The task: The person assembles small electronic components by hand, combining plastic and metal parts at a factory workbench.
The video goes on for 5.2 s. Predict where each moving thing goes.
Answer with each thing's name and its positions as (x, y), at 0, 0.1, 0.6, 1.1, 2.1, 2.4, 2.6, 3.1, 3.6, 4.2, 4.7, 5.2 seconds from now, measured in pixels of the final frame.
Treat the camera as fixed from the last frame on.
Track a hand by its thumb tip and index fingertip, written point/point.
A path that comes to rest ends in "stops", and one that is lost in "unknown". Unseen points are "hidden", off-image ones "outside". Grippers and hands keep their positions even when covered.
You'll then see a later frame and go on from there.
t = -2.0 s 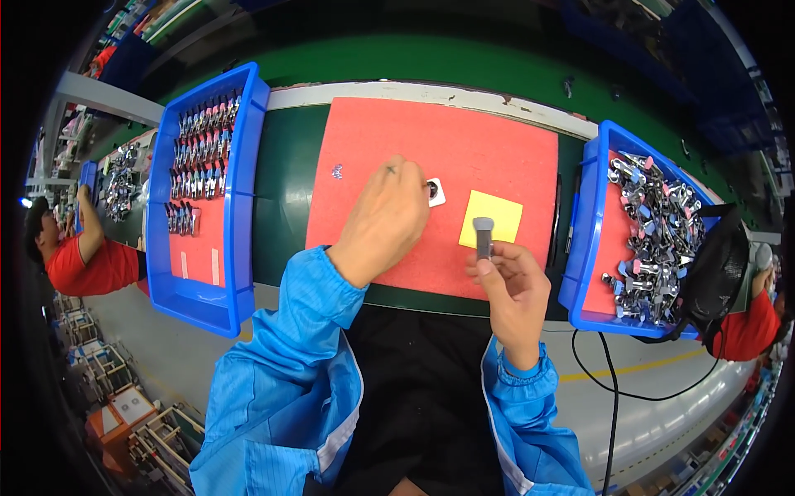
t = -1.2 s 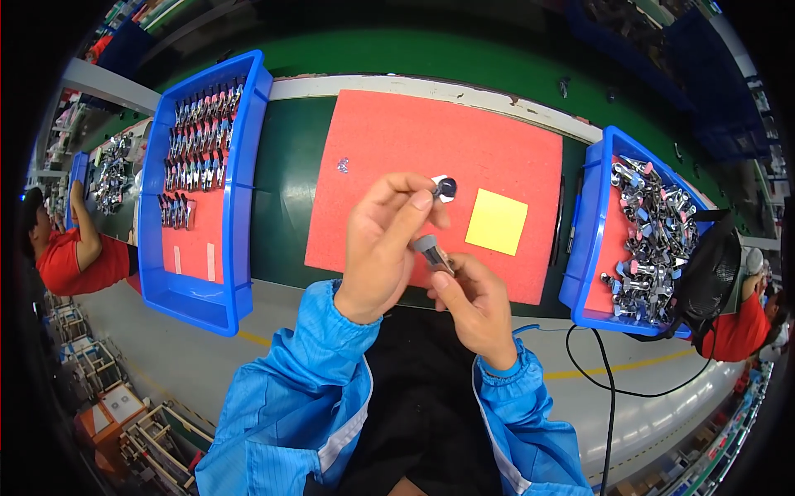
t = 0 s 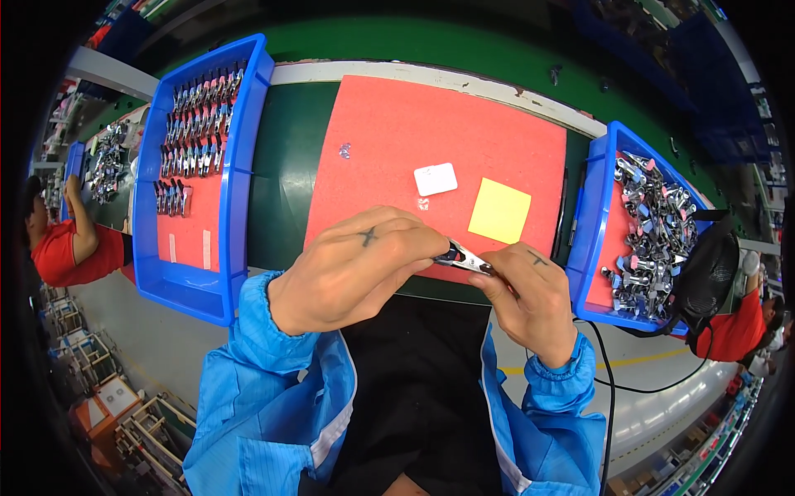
metal clip with grey tip: (467, 259) (470, 258) (476, 263) (233, 218) hidden hidden hidden (193, 199) stops
black round-headed plastic part: (447, 253) (449, 252) (466, 260) (230, 219) hidden hidden hidden hidden hidden hidden hidden hidden
black round-headed plastic part: (555, 74) (555, 74) (555, 74) (555, 74) (555, 74) (555, 74) (527, 73) (557, 206) (482, 213) (438, 203) (433, 203) (433, 207)
left hand: (425, 267)/(437, 243) (427, 264)/(437, 243) (443, 285)/(452, 240) (239, 237)/(224, 217) (408, 139)/(407, 110) (525, 65)/(513, 46) (516, 50)/(499, 33) (506, 203)/(501, 178) (459, 230)/(461, 206) (424, 209)/(433, 188) (424, 215)/(432, 192) (422, 219)/(427, 204)
right hand: (475, 278)/(483, 259) (474, 279)/(481, 255) (456, 286)/(461, 258) (352, 325)/(335, 296) (540, 393)/(482, 390) (638, 370)/(602, 363) (658, 357)/(636, 344) (523, 222)/(515, 203) (476, 219)/(468, 203) (453, 216)/(446, 195) (441, 219)/(448, 195) (450, 219)/(442, 197)

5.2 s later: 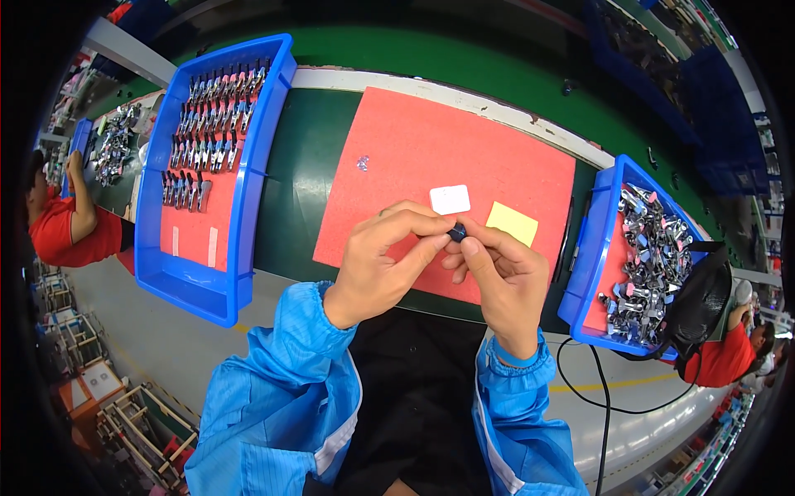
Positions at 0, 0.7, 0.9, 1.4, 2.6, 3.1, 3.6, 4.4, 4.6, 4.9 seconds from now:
black round-headed plastic part: (457, 232) (472, 232) (470, 199) (476, 202) (542, 239) (492, 222) (495, 240) (479, 273) (486, 266) (483, 266)
metal clip with blue tip: hidden hidden hidden hidden (505, 286) (447, 289) (499, 274) stops
left hand: (438, 240)/(444, 226) (452, 234)/(458, 220) (441, 201)/(453, 188) (438, 204)/(444, 196) (505, 239)/(503, 222) (467, 228)/(470, 206) (459, 251)/(466, 227) (448, 284)/(471, 262) (458, 276)/(470, 248) (457, 271)/(470, 251)
right hand: (465, 242)/(458, 220) (477, 247)/(470, 227) (506, 268)/(498, 249) (618, 298)/(611, 282) (525, 294)/(527, 290) (456, 300)/(465, 292) (496, 298)/(515, 295) (494, 301)/(510, 290) (499, 295)/(518, 283) (504, 297)/(519, 287)

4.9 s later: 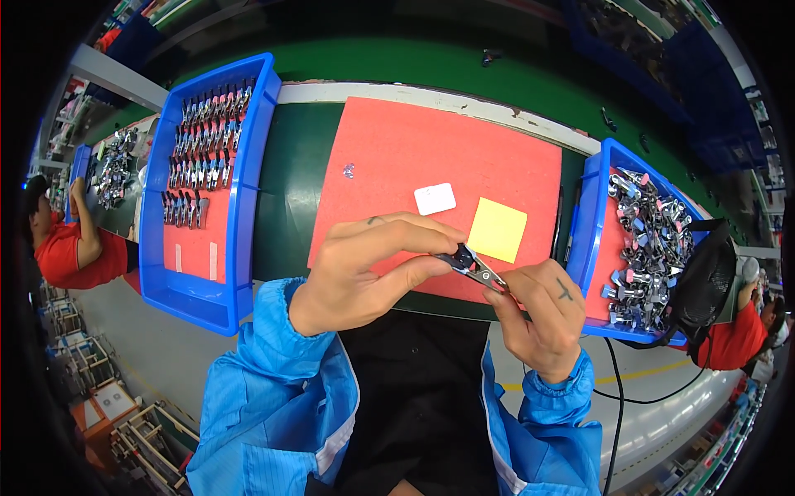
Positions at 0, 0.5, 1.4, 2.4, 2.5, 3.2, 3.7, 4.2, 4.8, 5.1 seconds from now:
black round-headed plastic part: (460, 258) (464, 254) (470, 281) (487, 282) (487, 281) (480, 287) (481, 279) (476, 286) (476, 262) (409, 244)
metal clip with blue tip: (481, 272) (483, 262) (481, 290) (502, 295) (502, 294) (495, 296) (493, 290) (489, 301) (486, 282) (421, 257)
left hand: (440, 267)/(449, 245) (441, 269)/(454, 251) (451, 290)/(458, 274) outside outside outside (175, 477)/(156, 472) (162, 443)/(150, 433) (340, 313)/(324, 272) (398, 271)/(388, 224)
right hand: (494, 290)/(505, 279) (490, 280)/(503, 257) (460, 290)/(473, 266) (472, 296)/(493, 271) (469, 298)/(489, 273) (466, 297)/(488, 275) (464, 293)/(484, 269) (461, 298)/(484, 276) (448, 277)/(481, 252) (409, 257)/(420, 220)

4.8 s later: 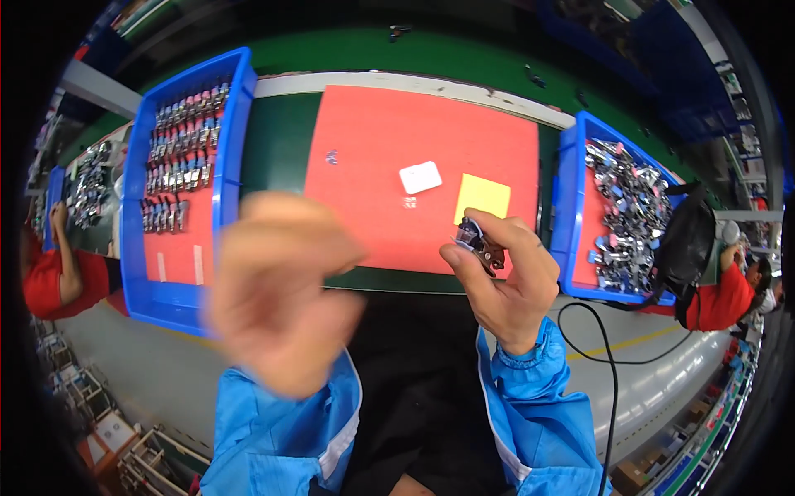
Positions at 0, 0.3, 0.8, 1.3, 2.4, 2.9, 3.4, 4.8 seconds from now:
black round-headed plastic part: (468, 232) (399, 221) (400, 212) (301, 236) hidden hidden hidden hidden
metal clip with blue tip: (483, 248) (419, 232) (418, 224) (297, 244) hidden (188, 215) stops
black round-headed plastic part: (397, 31) (397, 31) (397, 31) (397, 31) (397, 31) (420, 91) (460, 223) (420, 216)
left hand: (347, 288)/(329, 242) (391, 250)/(375, 202) (403, 237)/(388, 199) (321, 250)/(301, 212) (251, 140)/(244, 121) (357, 38)/(352, 27) (435, 244)/(430, 211) (393, 229)/(412, 199)
right hand: (441, 251)/(473, 220) (398, 235)/(409, 195) (403, 241)/(411, 197) (391, 256)/(388, 221) (396, 243)/(397, 231) (391, 240)/(392, 231) (442, 252)/(443, 212) (418, 238)/(423, 207)

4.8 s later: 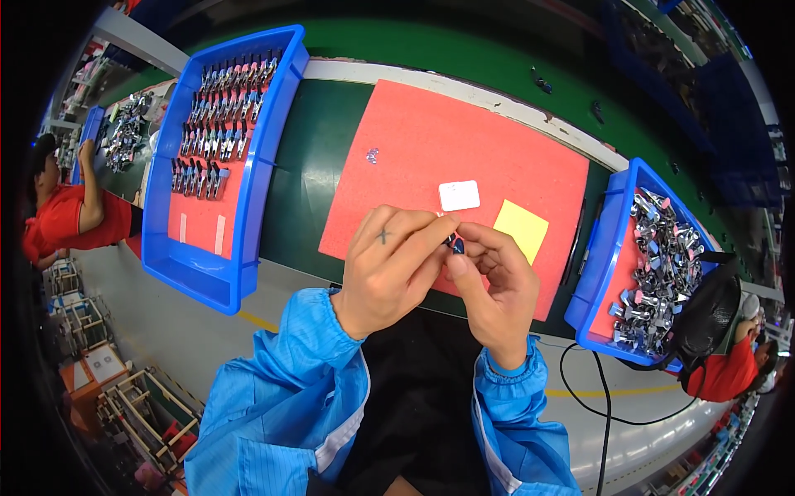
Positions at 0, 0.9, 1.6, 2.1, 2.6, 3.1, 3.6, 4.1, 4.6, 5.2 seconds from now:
black round-headed plastic part: (455, 244) (462, 249) (461, 255) (462, 259) (465, 265) (463, 269) (465, 266) (469, 262) stops
left hand: (426, 244)/(451, 220) (442, 255)/(455, 230) (446, 263)/(455, 240) (447, 263)/(456, 243) (453, 268)/(463, 248) (448, 269)/(459, 251) (451, 266)/(461, 250) stops
right hand: (449, 259)/(461, 229) (457, 260)/(465, 237) (467, 261)/(464, 241) stops

